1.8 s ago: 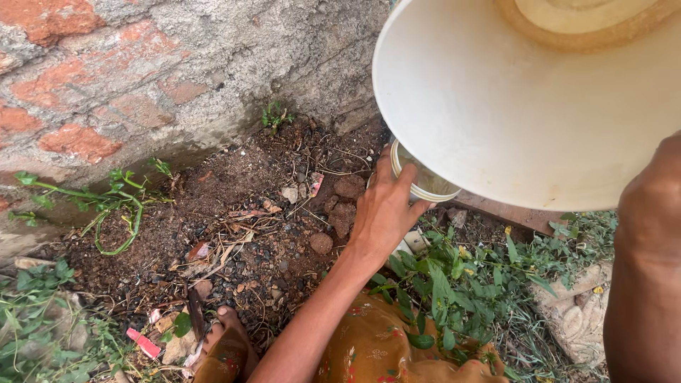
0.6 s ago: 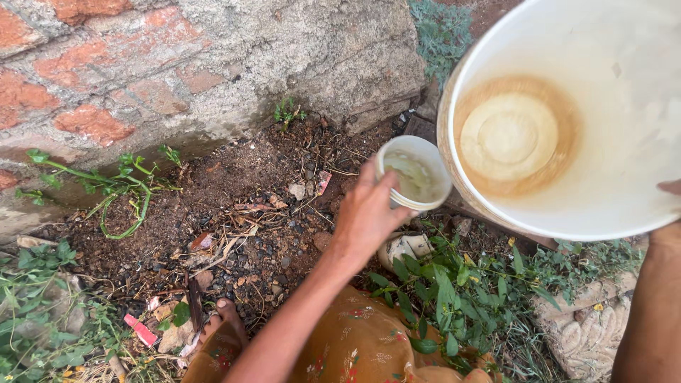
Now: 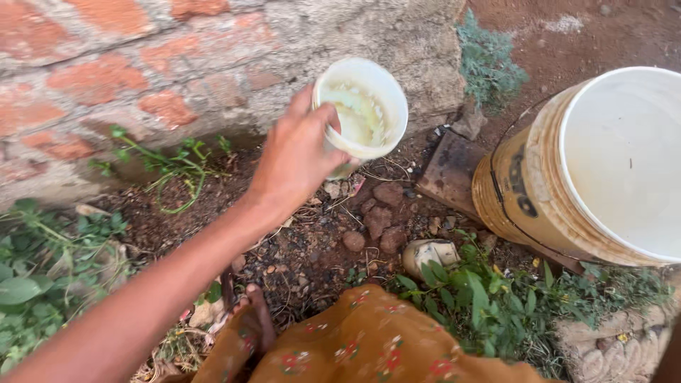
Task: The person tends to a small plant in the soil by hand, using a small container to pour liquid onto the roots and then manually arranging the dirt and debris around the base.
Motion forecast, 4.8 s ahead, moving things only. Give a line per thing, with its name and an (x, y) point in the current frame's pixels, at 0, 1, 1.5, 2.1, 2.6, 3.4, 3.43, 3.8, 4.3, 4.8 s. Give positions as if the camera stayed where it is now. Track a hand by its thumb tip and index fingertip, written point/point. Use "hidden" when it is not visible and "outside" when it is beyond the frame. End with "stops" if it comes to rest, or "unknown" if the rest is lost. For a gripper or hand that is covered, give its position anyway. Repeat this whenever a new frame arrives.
small white tub with green and gold label: (356, 115) (181, 156) (270, 128) (271, 117) stops
left hand: (345, 158)/(333, 130) (97, 211)/(156, 131) (128, 183)/(137, 119) (137, 188)/(160, 114) (120, 175)/(163, 116) (113, 175)/(158, 114) stops
right hand: (566, 202)/(622, 119) (260, 137)/(253, 123) (357, 40)/(345, 43) (356, 48)/(331, 43) (357, 45)/(326, 43) (354, 49)/(320, 46) stops

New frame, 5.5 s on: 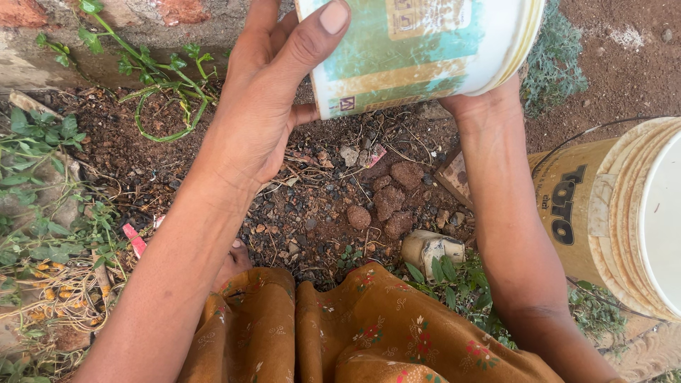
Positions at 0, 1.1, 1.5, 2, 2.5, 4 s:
small white tub with green and gold label: (415, 45) (419, 43) (355, 12) (218, 13) (197, 23) (107, 20)
left hand: (321, 33)/outside (317, 34)/outside (181, 56)/outside outside outside outside
right hand: (492, 20)/outside (493, 8)/outside outside outside outside outside

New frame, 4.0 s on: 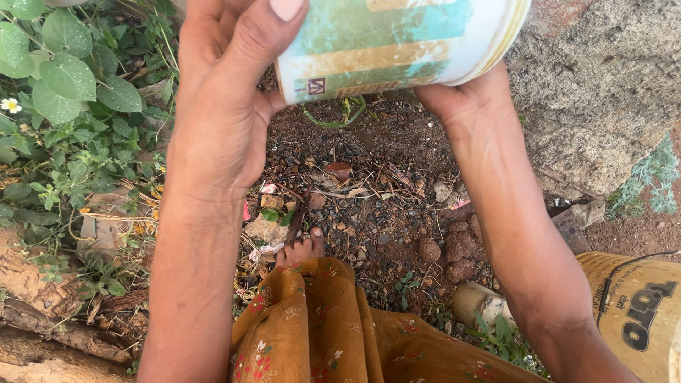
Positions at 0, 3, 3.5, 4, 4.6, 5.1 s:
small white tub with green and gold label: (396, 37) (350, 22) (406, 37) (433, 43) (407, 41) (364, 43)
left hand: (276, 16)/outside outside (361, 16)/outside (423, 40)/outside (366, 19)/outside (295, 37)/outside

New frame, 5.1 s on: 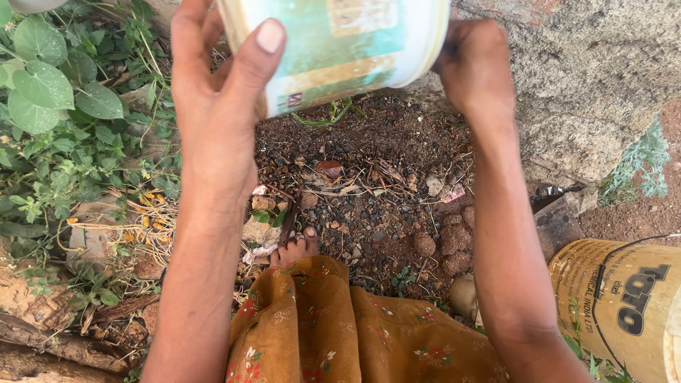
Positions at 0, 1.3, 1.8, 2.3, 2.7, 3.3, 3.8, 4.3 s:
large yellow bucket with white interior: (621, 304) (621, 304) (621, 304) outside outside outside outside outside
small white tub with green and gold label: (338, 45) (561, 221) outside outside (617, 294) (635, 322) (667, 320) (600, 303)
left hand: (264, 44)/outside (480, 200)/(501, 202) outside (657, 320)/(675, 302) (588, 313)/(605, 293) (609, 343)/(621, 317) (642, 343)/(657, 320) (579, 315)/(591, 300)
right hand: (440, 49)/(430, 45) (611, 339)/(659, 229) outside outside outside outside outside outside

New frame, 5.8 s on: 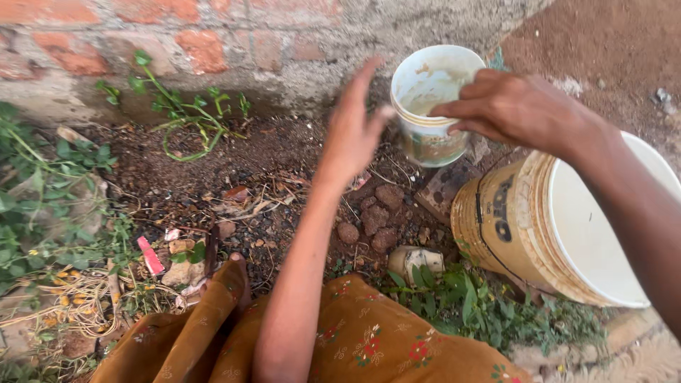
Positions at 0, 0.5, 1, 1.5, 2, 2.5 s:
small white tub with green and gold label: (437, 104) (462, 100) (454, 81) (459, 66) (457, 59) (448, 52)
left hand: (392, 113)/(378, 57) (298, 123)/(291, 68) (311, 123)/(298, 77) (314, 125)/(304, 84) stops
right hand: (457, 131)/(437, 112) (437, 122)/(428, 102) (440, 107)/(438, 91) (435, 95)/(432, 80) (429, 89)/(427, 69) (415, 87)/(414, 72)

